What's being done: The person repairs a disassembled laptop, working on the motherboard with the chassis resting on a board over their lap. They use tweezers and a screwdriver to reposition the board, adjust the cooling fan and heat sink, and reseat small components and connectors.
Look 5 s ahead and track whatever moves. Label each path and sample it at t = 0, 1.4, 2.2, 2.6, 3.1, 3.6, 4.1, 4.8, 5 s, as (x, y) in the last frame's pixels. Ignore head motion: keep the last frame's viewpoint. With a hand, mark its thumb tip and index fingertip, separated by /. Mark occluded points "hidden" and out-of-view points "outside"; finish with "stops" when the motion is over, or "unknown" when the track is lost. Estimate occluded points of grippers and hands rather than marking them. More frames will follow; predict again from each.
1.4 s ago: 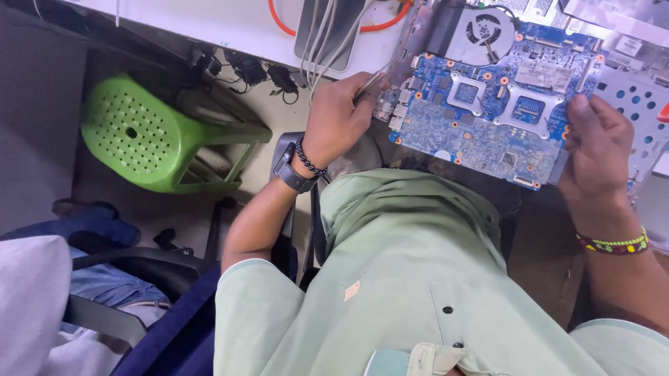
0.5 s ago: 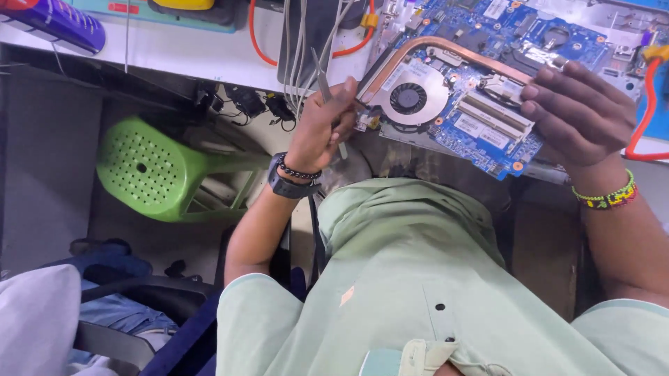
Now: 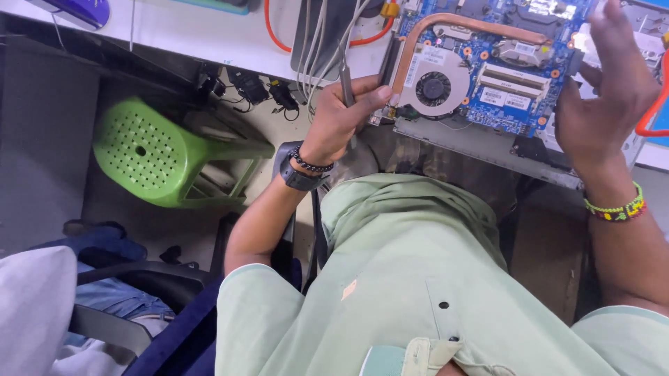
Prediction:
blue laptop motherboard with fan: (486, 57) (478, 61) (472, 60) (468, 63) (468, 49) (474, 42) (477, 42) (480, 38) (476, 41)
metal tweezers: (347, 92) (373, 90) (369, 86) (372, 80) (373, 67) (373, 75) (374, 68) (360, 85) (364, 85)
left hand: (388, 93)/(394, 79) (390, 103)/(384, 82) (383, 89)/(381, 83) (389, 85)/(381, 65) (384, 71)/(376, 55) (384, 73)/(380, 60) (383, 71)/(384, 60) (385, 86)/(377, 84) (385, 86)/(378, 72)
right hand: (560, 53)/(598, 18) (537, 74)/(553, 43) (528, 72)/(549, 37) (518, 80)/(526, 64) unknown

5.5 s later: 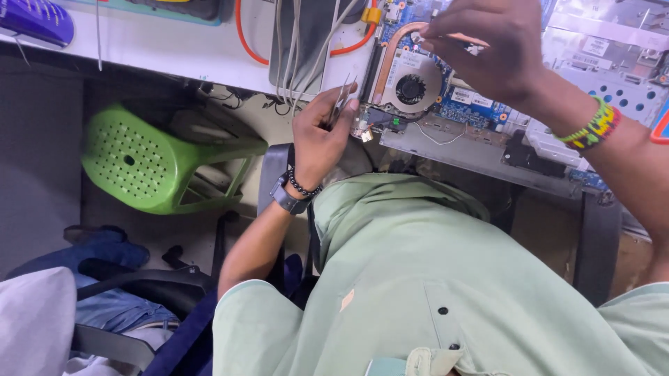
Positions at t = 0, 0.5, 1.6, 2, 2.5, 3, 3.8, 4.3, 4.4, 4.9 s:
gray laptop chassis: (528, 75) (528, 75) (511, 91) (512, 90) (515, 88) (511, 91) (511, 91) (512, 97) (506, 94) (500, 97)
metal tweezers: (339, 104) (378, 198) (596, 170) (536, 172) (515, 185) (415, 157) (427, 160) (392, 151) (391, 150) (387, 149)
left hand: (354, 101)/(354, 86) (386, 211)/(423, 193) (452, 140)/(449, 136) (441, 129)/(454, 119) (386, 147)/(384, 132) (372, 120)/(382, 117) (384, 100)/(360, 84) (374, 132)/(357, 110) (368, 133)/(349, 110) (367, 137)/(356, 101)
right hand: (419, 39)/(428, 40) (392, 224)/(386, 199) (564, 169)/(555, 181) (525, 168)/(534, 182) (506, 168)/(485, 165) (424, 132)/(429, 135) (430, 139)/(433, 126) (402, 126)/(407, 124) (400, 125)/(401, 119) (408, 125)/(393, 124)

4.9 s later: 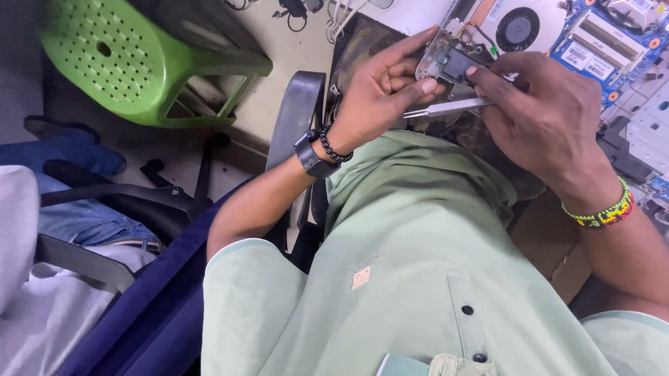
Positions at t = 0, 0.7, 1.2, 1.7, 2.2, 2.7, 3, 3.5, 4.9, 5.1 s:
gray laptop chassis: (612, 68) (602, 69) (621, 65) (632, 71) (628, 75) (645, 53) (654, 47) (625, 51) (615, 33) (616, 27)
metal tweezers: (455, 107) (449, 104) (461, 105) (562, 211) (560, 190) (557, 195) (571, 203) (602, 194) outside outside
left hand: (436, 86)/(434, 31) (444, 68)/(426, 51) (444, 66)/(416, 60) (450, 66)/(434, 56) (476, 73)/(449, 93) (477, 72)/(458, 92) (452, 99)/(411, 106) (602, 59)/outside (576, 56)/outside (589, 51)/outside
right hand: (493, 82)/(475, 75) (487, 78)/(466, 76) (496, 84)/(471, 79) (564, 175)/(584, 162) (597, 164)/(598, 152) (600, 161)/(599, 191) (585, 175)/(603, 177) (622, 165)/(635, 157) outside outside

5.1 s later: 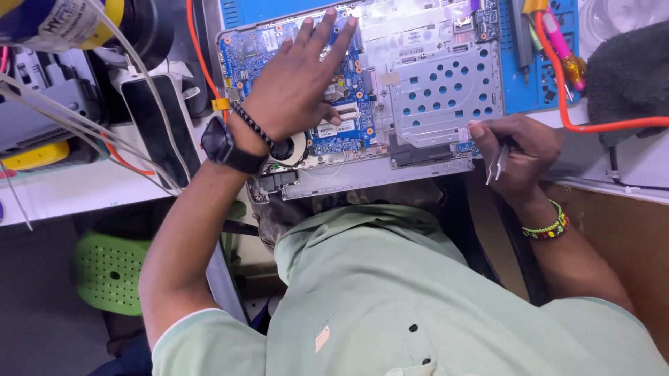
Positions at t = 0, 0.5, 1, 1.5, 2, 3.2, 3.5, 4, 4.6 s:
gray laptop chassis: (366, 84) (378, 96) (388, 93) (387, 94) (383, 95) (383, 104) (385, 101) (389, 104) (383, 95)
metal tweezers: (499, 162) (508, 157) (521, 147) (515, 151) (513, 150) (523, 157) (523, 150) (529, 150) (517, 150)
left hand: (335, 122)/(353, 25) (287, 134)/(281, 99) (288, 157)/(287, 128) (287, 162)/(282, 126) (291, 152)/(282, 132) (306, 133)/(291, 135) (309, 133)/(288, 138) (325, 133)/(324, 109) (350, 119)/(339, 64)
right hand: (473, 125)/(479, 134) (481, 121)/(487, 134) (495, 117)/(498, 122) (487, 117)/(492, 127) (487, 117)/(493, 130) (492, 122)/(496, 127) (494, 118)/(494, 124) (499, 120)/(497, 124) (486, 115)/(491, 129)

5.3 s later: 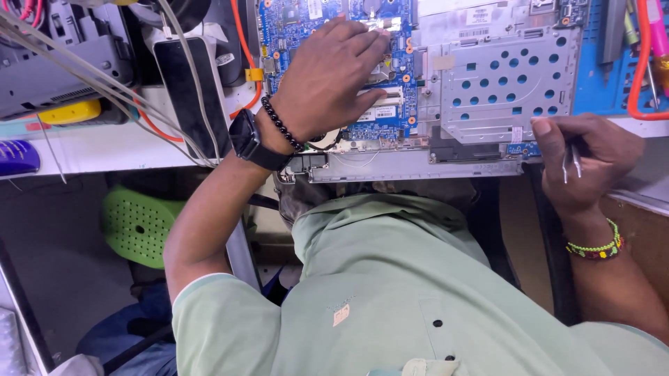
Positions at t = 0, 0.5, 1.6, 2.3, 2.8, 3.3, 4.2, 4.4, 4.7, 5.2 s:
gray laptop chassis: (418, 73) (422, 70) (423, 73) (417, 52) (422, 67) (421, 58) (396, 59) stops
metal tweezers: (571, 160) (569, 160) (592, 189) (570, 133) hidden hidden (547, 104) (501, 77) (406, 53) outside
left hand: (390, 97)/(387, 38) (404, 75)/outside (365, 55)/(343, 9) (264, 104)/(255, 90) (250, 84)/(262, 85) (254, 84)/(257, 75) (267, 95)/(255, 75) (271, 90)/(266, 69) (276, 107)/(273, 75) (264, 94)/(257, 66)
right hand: (541, 117)/(544, 128) (539, 116)/(544, 128) (552, 129)/(551, 135) (548, 86)/(553, 93) (612, 111)/(605, 129) (620, 85)/(603, 92) (525, 107)/(538, 81) (484, 93)/(484, 77) (416, 54)/(401, 45) outside

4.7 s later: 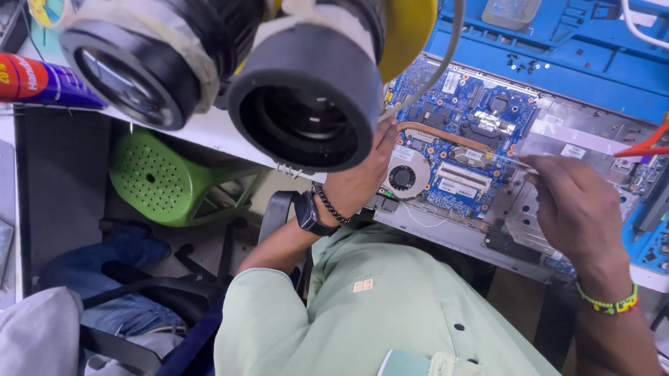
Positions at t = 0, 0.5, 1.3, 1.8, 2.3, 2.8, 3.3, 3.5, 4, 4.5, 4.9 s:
metal tweezers: (525, 165) (560, 71) (585, 56) (577, 36) (598, 51) stops
dark gray pen screwdriver: (654, 207) (654, 207) (654, 207) (654, 207) outside (666, 212) (569, 196) (584, 195) (580, 200) (570, 207) (572, 210)
left hand: (384, 150)/(396, 125) (385, 139)/(392, 115) (396, 134)/(398, 116) (400, 132)/(402, 116) (403, 133)/(407, 116) (401, 147)/(402, 124) (441, 158)/(447, 136) (471, 160)/(489, 127) (480, 179)/(509, 119) (500, 138)/(518, 113) (511, 130)/(521, 111)
right hand: (535, 172)/(526, 160) (582, 76)/(581, 68) (610, 64)/(600, 56) (592, 56)/(599, 50) outside outside (579, 182)/(573, 162) (565, 183)/(587, 156) (561, 186)/(593, 157) (560, 191)/(590, 160) (569, 189)/(601, 152)

